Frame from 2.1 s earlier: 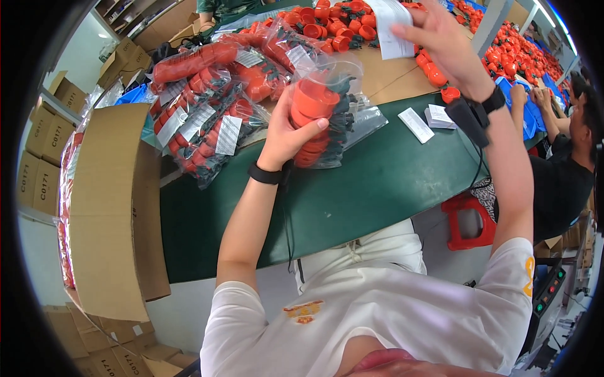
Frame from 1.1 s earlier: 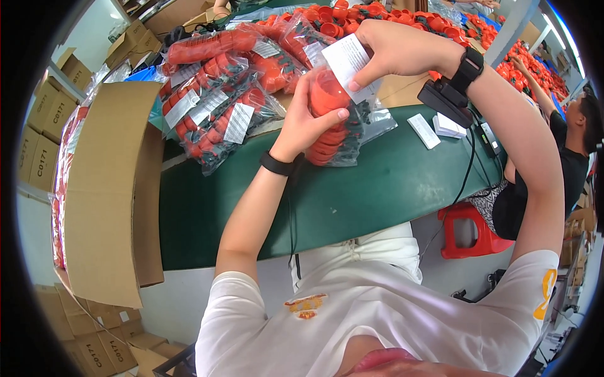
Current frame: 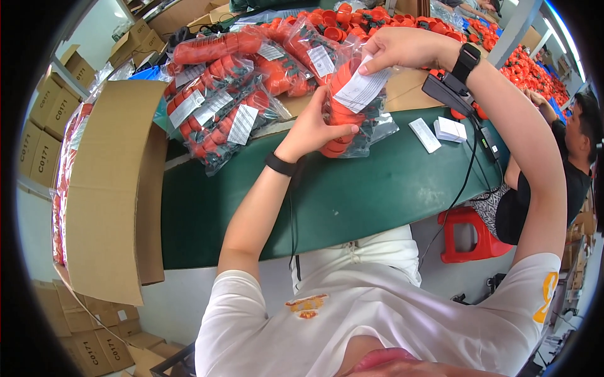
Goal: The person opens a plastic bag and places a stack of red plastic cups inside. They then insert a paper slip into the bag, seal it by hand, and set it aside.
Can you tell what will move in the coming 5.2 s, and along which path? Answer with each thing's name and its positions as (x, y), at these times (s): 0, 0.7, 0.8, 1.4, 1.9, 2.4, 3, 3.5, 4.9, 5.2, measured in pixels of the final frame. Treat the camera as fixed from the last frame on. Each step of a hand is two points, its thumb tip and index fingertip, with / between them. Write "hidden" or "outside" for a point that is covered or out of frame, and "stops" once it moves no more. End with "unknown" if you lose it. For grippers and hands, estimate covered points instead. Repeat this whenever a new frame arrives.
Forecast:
clear zip bag of stacked red cups: (355, 104) (352, 101) (352, 100) (351, 101) (341, 93) (342, 98) (346, 105) (342, 108) (330, 100) (327, 101)
white printed paper slip: (361, 87) (350, 83) (353, 87) (352, 103) (333, 100) (334, 109) (342, 119) (344, 117) (336, 109) (337, 110)
left hand: (358, 129)/(342, 88) (357, 129)/(335, 82) (358, 128)/(335, 82) (359, 133)/(339, 85) (344, 107)/(330, 81) (345, 109)/(327, 74) (349, 112)/(331, 75) (353, 114)/(327, 75) (333, 93)/(312, 75) (334, 93)/(308, 77)
right hand: (364, 76)/(369, 74) (365, 83)/(365, 77) (361, 81)/(359, 78) (357, 88)/(364, 81) (368, 86)/(376, 62) (350, 104)/(351, 80) (367, 79)/(359, 63) (362, 73)/(362, 64) (354, 74)/(355, 53) (353, 72)/(349, 62)

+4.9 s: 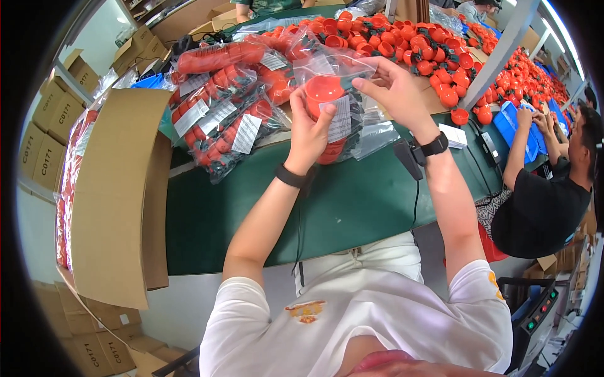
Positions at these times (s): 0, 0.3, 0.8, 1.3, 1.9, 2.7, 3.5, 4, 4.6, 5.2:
clear zip bag of stacked red cups: (332, 109) (330, 111) (332, 110) (336, 111) (338, 111) (336, 110) (336, 111) (338, 111) (350, 118) (366, 145)
white printed paper slip: (339, 119) (339, 119) (338, 125) (342, 127) (344, 128) (343, 128) (344, 131) (346, 132) (357, 136) (376, 163)
left hand: (335, 103)/(315, 85) (336, 103)/(310, 86) (339, 107)/(318, 80) (342, 108)/(314, 81) (346, 113)/(316, 81) (345, 114)/(313, 82) (349, 118)/(315, 83) unknown
right hand: (356, 84)/(357, 63) (354, 82)/(351, 72) (363, 83)/(363, 63) (367, 84)/(367, 64) (386, 82)/(383, 77) (383, 83)/(380, 77) (379, 87)/(375, 83) (378, 91)/(374, 85) (384, 94)/(381, 92) (403, 118)/(401, 116)

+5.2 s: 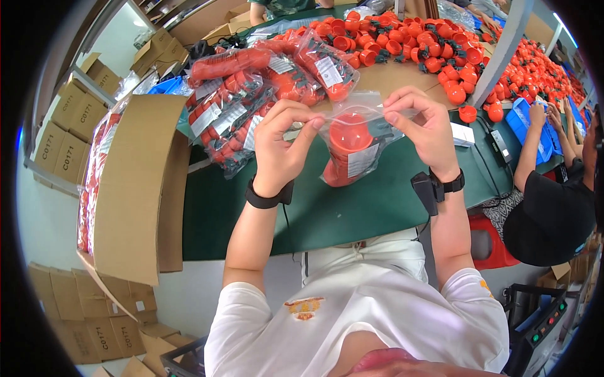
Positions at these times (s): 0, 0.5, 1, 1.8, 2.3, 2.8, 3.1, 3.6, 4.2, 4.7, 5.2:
clear zip bag of stacked red cups: (353, 143) (365, 166) (365, 161) (362, 167) (357, 173) (356, 177) (355, 179) (346, 180) (335, 168) (323, 171) (330, 177)
white printed paper slip: (362, 160) (374, 181) (372, 176) (370, 183) (369, 187) (365, 193) (364, 195) (357, 191) (342, 182) (322, 169) (329, 176)
left hand: (317, 122)/(316, 116) (331, 144)/(329, 135) (343, 149)/(341, 131) (344, 142)/(344, 137) (351, 157)/(351, 143) (349, 156)/(352, 147) (349, 159)/(350, 151) (324, 160)/(304, 154) (316, 200)/(296, 122) (328, 174)/(312, 148) (332, 177)/(320, 157)
right hand: (389, 116)/(387, 114) (396, 132)/(394, 129) (394, 134)/(394, 129) (394, 143)/(394, 135) (382, 151)/(384, 146) (379, 156)/(381, 150) (376, 158)/(379, 154) (390, 148)/(393, 145) (369, 129)/(386, 131) (343, 134)/(342, 132) (341, 133)/(343, 139)

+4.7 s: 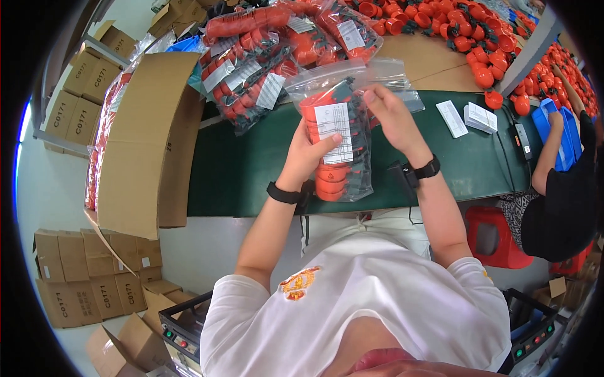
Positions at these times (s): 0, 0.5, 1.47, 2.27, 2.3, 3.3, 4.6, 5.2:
clear zip bag of stacked red cups: (335, 134) (342, 141) (333, 143) (325, 133) (324, 132) (298, 127) (304, 115) (282, 110)
white printed paper slip: (334, 132) (341, 139) (335, 149) (325, 138) (325, 137) (299, 136) (309, 121) (278, 104)
left hand: (340, 137)/(327, 109) (344, 141)/(334, 119) (342, 155)/(321, 120) (331, 139)/(310, 114) (332, 138)/(310, 113) (312, 136)/(289, 114) (335, 166)/(312, 122) (298, 143)/(290, 116)
right hand: (359, 97)/(359, 95) (356, 96)/(359, 103) (367, 93)/(357, 91) (345, 128)/(350, 117) (344, 127)/(350, 115) (342, 146)/(342, 136) (342, 105)/(347, 113) (326, 160)/(333, 127)

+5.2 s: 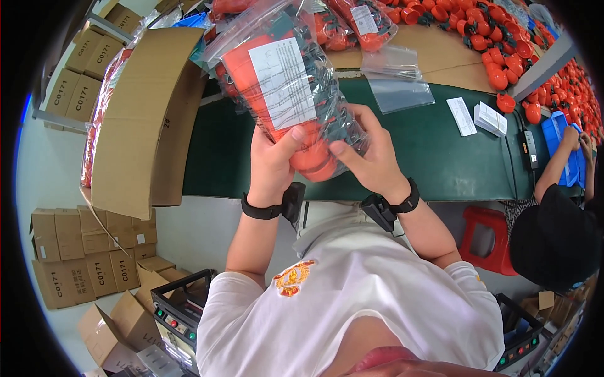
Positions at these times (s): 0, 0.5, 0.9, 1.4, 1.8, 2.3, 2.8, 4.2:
clear zip bag of stacked red cups: (286, 90) (286, 91) (288, 92) (292, 90) (298, 92) (300, 92) (311, 99) (332, 108)
white printed paper slip: (282, 83) (281, 84) (283, 91) (291, 92) (296, 94) (299, 97) (312, 104) (344, 122)
left hand: (300, 126)/(294, 97) (305, 132)/(298, 98) (309, 139)/(302, 103) (316, 140)/(306, 103) (319, 140)/(310, 104) (321, 144)/(311, 107) (330, 151)/(317, 110) (345, 155)/(315, 105)
right hand: (329, 146)/(338, 111) (328, 145)/(337, 114) (327, 139)/(336, 120) (331, 143)/(340, 121) (348, 116)/(357, 99) (347, 121)/(357, 101) (351, 118)/(355, 102) (366, 78)/(359, 57)

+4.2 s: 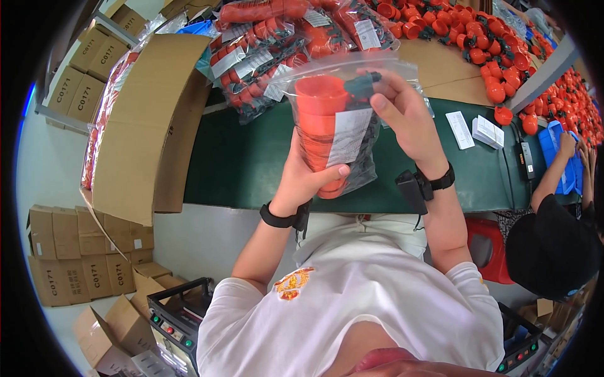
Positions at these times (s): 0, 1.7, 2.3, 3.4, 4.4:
clear zip bag of stacked red cups: (338, 123) (352, 100) (358, 99) (372, 32) (359, 23)
white printed paper slip: (349, 137) (362, 89) (375, 95) (372, 11) (350, 2)
empty clear zip bag: (413, 90) (413, 90) (413, 90) (413, 90) (393, 93)
left hand: (348, 168)/(321, 119) (347, 162)/(337, 131) (354, 155)/(338, 122) (328, 206)/(318, 165) (384, 79)/(386, 50)
right hand: (372, 96)/(365, 74) (370, 105)/(364, 92) (375, 110)/(368, 97) (390, 19)/(383, 22) (406, 89)/(406, 84)

